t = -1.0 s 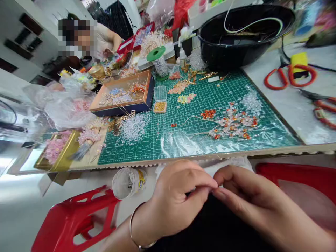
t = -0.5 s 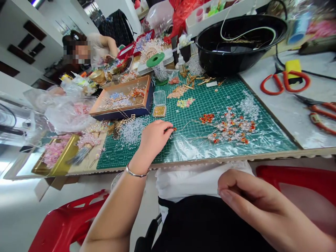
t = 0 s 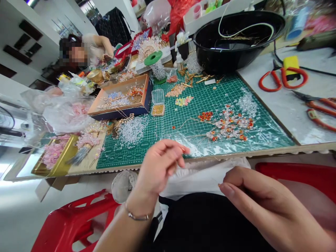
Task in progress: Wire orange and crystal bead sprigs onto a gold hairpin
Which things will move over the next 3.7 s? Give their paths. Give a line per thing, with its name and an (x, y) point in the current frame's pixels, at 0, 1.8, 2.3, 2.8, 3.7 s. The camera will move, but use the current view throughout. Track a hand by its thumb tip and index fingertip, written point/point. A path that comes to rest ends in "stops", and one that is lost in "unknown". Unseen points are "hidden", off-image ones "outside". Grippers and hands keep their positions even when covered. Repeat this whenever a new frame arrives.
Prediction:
orange bead: (185, 150) hidden hidden hidden (233, 194)
left hand: (182, 145)/(182, 149) (158, 111)/(162, 113) (163, 109)/(161, 105) (168, 111)/(168, 115) (223, 192)/(222, 190)
right hand: (220, 184)/(232, 207) (212, 191)/(220, 207) unknown

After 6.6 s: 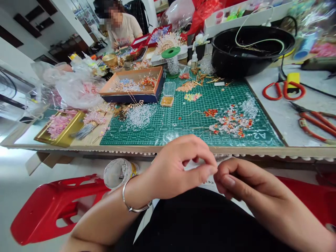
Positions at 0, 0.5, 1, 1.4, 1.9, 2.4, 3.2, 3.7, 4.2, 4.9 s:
wire sprig with orange and crystal beads: (217, 170) (208, 164) (200, 158) (200, 164) (201, 163) (204, 163) (206, 167) (205, 165) (208, 166) (211, 164)
orange bead: (208, 168) (208, 164) (201, 158) (200, 163) (201, 162) (203, 162) (207, 167) (211, 166) (214, 166) (218, 165)
left hand: (216, 169)/(215, 170) (225, 170)/(226, 171) (208, 164)/(205, 156) (210, 167)/(207, 165) (209, 167)/(206, 163) (211, 166)/(209, 163) (206, 170)/(213, 160) (210, 166)/(203, 160) (211, 168)/(204, 162) (209, 165)/(205, 161)

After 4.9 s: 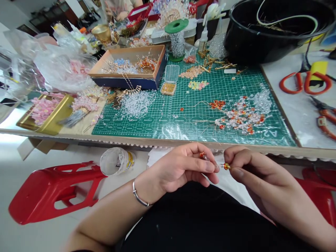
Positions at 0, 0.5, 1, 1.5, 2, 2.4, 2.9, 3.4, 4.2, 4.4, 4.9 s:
wire sprig with orange and crystal beads: (218, 165) (222, 167) (222, 168) (222, 170) (221, 172) (220, 171) (218, 173) (215, 165) (216, 169) (216, 170) (218, 173)
orange bead: (226, 167) (231, 169) (232, 171) (231, 172) (229, 172) (226, 172) (224, 174) (221, 166) (225, 171) (225, 173) (226, 174)
left hand: (218, 168)/(213, 162) (221, 171)/(214, 164) (221, 172)/(214, 164) (221, 174)/(214, 166) (233, 176)/(217, 168) (228, 174)/(215, 165) (222, 174)/(214, 166) (219, 167)/(211, 159) (224, 177)/(211, 164) (222, 179)/(211, 164) (226, 178)/(212, 163)
right hand: (231, 169)/(233, 175) (233, 171)/(236, 175) (232, 172)/(237, 177) (239, 172)/(236, 174) (242, 176)/(234, 176) (239, 174)/(233, 168) (243, 181)/(236, 178) (238, 170)/(234, 173) (228, 171)/(232, 177) (230, 174)/(233, 179) (237, 180)/(235, 180)

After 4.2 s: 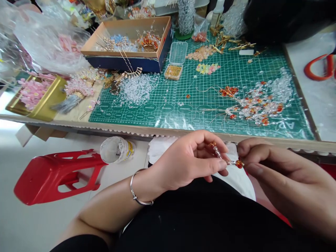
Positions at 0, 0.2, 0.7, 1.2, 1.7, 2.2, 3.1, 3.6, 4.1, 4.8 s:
wire sprig with orange and crystal beads: (228, 162) (228, 163) (231, 166) (229, 166) (226, 170) (229, 171) (228, 169) (221, 130) (226, 123) (224, 114)
orange bead: (239, 165) (240, 167) (241, 168) (238, 167) (232, 169) (234, 171) (234, 170) (228, 128) (232, 120) (234, 109)
left hand: (242, 172)/(225, 157) (239, 175)/(226, 157) (245, 174)/(226, 156) (247, 171)/(226, 156) (235, 175)/(229, 167) (239, 182)/(228, 166) (234, 177)/(225, 163) (231, 137)/(216, 132) (237, 128)/(219, 122) (230, 122)/(217, 116)
right hand: (241, 164)/(245, 171) (243, 168)/(245, 173) (253, 175)/(250, 174) (244, 172)/(238, 167) (238, 172)/(231, 174) (243, 174)/(233, 172) (252, 163)/(239, 159) (258, 156)/(255, 152) (226, 143)/(236, 166) (220, 153)/(202, 153)

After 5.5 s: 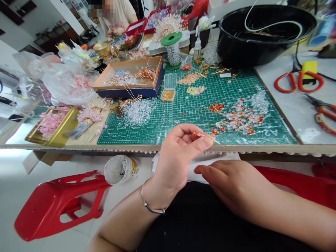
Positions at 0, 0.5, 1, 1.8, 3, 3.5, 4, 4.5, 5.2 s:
wire sprig with orange and crystal beads: (205, 135) (220, 161) (224, 167) (231, 175) (240, 157) (231, 159) hidden hidden hidden
left hand: (213, 139)/(200, 135) (229, 171)/(220, 152) (202, 164)/(202, 172) (192, 135)/(194, 140) (236, 142)/(224, 157) (229, 155)/(231, 159) (175, 122)/(180, 123) (175, 122)/(179, 125) (223, 152)/(213, 142)
right hand: (212, 176)/(201, 179) (221, 164)/(211, 157) (247, 184)/(243, 175) (224, 160)/(227, 172) (250, 161)/(258, 179) (236, 163)/(229, 168) (229, 161)/(233, 172) (222, 159)/(229, 170) (242, 165)/(246, 179)

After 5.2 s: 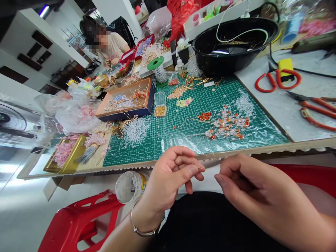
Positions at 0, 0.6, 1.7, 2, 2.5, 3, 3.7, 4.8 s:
wire sprig with orange and crystal beads: hidden hidden hidden (220, 162) (220, 178) (219, 183) (209, 175) (199, 186)
orange bead: (175, 127) (175, 127) (174, 125) (194, 156) (213, 166) (212, 168) (210, 176) hidden
left hand: (201, 167)/(194, 156) (202, 171)/(201, 161) (172, 126)/(176, 127) (194, 153)/(189, 156) (217, 167)/(208, 169) (217, 170)/(205, 168) (206, 173)/(208, 175) (165, 111)/(163, 105)
right hand: (220, 177)/(226, 191) (215, 174)/(224, 188) (217, 167)/(224, 181) (225, 171)/(234, 190) (233, 184)/(242, 205) (232, 185)/(242, 209) (209, 174)/(208, 180) (209, 178)/(212, 192)

